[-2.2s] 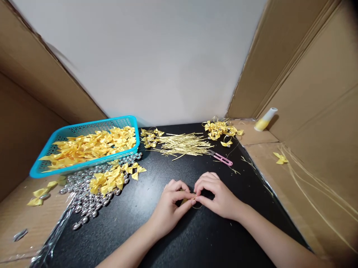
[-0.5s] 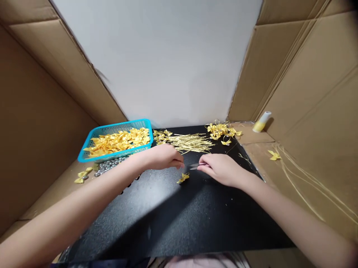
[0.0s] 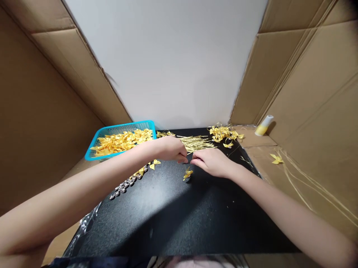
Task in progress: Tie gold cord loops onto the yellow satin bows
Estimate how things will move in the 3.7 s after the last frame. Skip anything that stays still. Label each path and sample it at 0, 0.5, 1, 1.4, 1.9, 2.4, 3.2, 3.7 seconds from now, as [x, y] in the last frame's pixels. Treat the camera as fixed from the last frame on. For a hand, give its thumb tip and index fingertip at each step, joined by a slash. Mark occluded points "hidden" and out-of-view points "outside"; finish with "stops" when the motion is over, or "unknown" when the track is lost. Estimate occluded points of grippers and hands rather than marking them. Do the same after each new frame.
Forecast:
pink thread snips: [194, 159] [217, 163] [237, 175] [255, 173] [243, 166] [224, 160] [225, 155] [230, 156]
needle with thin yellow thread: hidden [206, 162] [230, 160] [236, 162] [234, 159] [226, 154] [225, 142] hidden
left hand: [185, 161]/[179, 164] [208, 160]/[203, 168] [226, 164]/[220, 172] [240, 161]/[234, 174] [230, 163]/[226, 168] [227, 153]/[222, 160] [215, 145]/[212, 143] [211, 136]/[210, 134]
right hand: [191, 161]/[195, 164] [208, 164]/[207, 160] [243, 178]/[235, 178] [241, 170]/[239, 167] [240, 164]/[237, 165] [229, 163]/[224, 160] [230, 142]/[226, 144] [262, 150]/[264, 147]

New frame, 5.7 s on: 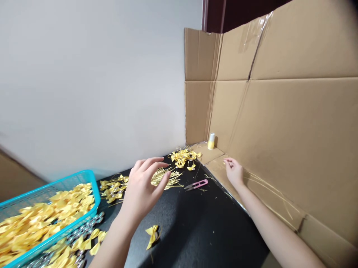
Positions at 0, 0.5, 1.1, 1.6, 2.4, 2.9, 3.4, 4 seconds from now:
needle with thin yellow thread: hidden hidden [211, 172] [215, 198] [218, 209] [220, 211] [219, 205] [215, 199]
left hand: [169, 172]/[168, 169] [166, 173]/[164, 169] [142, 235]/[144, 229] [143, 238]/[146, 230] [215, 213]/[215, 207] [214, 211]/[216, 209] [217, 211]/[218, 206] [213, 199]/[214, 202]

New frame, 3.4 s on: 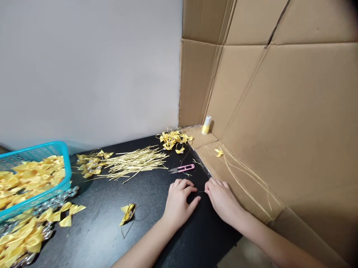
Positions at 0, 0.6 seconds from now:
left hand: [198, 197]/[199, 193] [194, 186]/[195, 189]
right hand: [208, 188]/[206, 193] [201, 186]/[200, 188]

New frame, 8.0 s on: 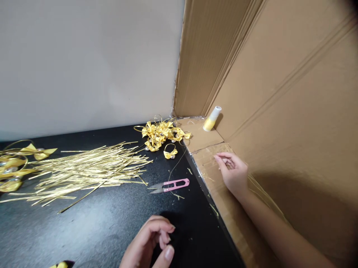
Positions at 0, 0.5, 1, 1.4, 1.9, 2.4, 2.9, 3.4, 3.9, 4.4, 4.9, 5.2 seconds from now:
yellow satin bow with bell and gold cord loop: [60, 265] [60, 265] [60, 265] [60, 265] [60, 265] [60, 265] [60, 265] [60, 265] outside [77, 242] [81, 241] [75, 243]
needle with thin yellow thread: [211, 155] [208, 161] [209, 154] [210, 158] [208, 159] [207, 162] hidden hidden hidden hidden hidden hidden
right hand: [216, 158]/[216, 158] [212, 162]/[212, 165] [216, 161]/[215, 156] [214, 160]/[213, 160] [213, 160]/[212, 161] [211, 162]/[210, 163] [210, 163]/[210, 158] [202, 177]/[202, 181] outside [55, 250]/[56, 257] [62, 255]/[50, 251] [63, 255]/outside

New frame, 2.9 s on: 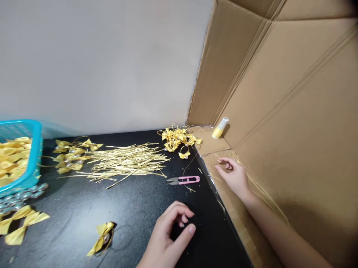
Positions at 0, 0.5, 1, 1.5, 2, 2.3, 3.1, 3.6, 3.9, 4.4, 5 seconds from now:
yellow satin bow with bell and gold cord loop: [103, 237] [103, 237] [107, 237] [114, 213] [116, 213] [112, 214] [110, 213] [117, 222] [115, 225] [108, 229] [98, 229]
left hand: [192, 223]/[192, 221] outside outside/[85, 255] [107, 225]/[112, 213] [106, 220]/[108, 200] [107, 219]/[107, 201] [98, 214]/[97, 200] [102, 223]/[99, 222] [104, 222]/[110, 222] [109, 225]/[109, 230] [99, 231]/[98, 235]
right hand: [218, 165]/[218, 162] [211, 173]/[211, 175] [112, 236]/[102, 236] [110, 208]/[110, 213] [111, 215]/[104, 210] [111, 217]/[106, 226] [104, 212]/[103, 216] [104, 213]/[97, 222] [99, 218]/[94, 226] [98, 219]/[94, 228] [101, 217]/[97, 227]

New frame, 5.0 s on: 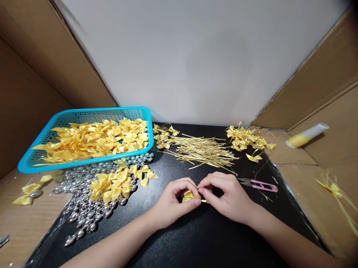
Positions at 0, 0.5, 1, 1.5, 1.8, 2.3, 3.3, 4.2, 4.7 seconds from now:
yellow satin bow with bell and gold cord loop: [190, 197] [191, 197] [189, 192] [186, 190] [186, 191] [185, 192] [189, 191] [192, 195] [191, 194]
left hand: [202, 200]/[199, 202] [196, 193]/[192, 181] [198, 191]/[193, 183] [194, 188]/[191, 179] [194, 190]/[193, 182] [193, 192]/[195, 185] [195, 194]/[192, 189] [192, 189]/[192, 189] [193, 189]/[193, 190]
right hand: [203, 189]/[201, 196] [202, 188]/[200, 195] [199, 190]/[196, 195] [197, 184]/[194, 184] [196, 189]/[196, 192] [198, 185]/[198, 191] [197, 184]/[198, 191] [200, 189]/[197, 188] [197, 190]/[196, 193]

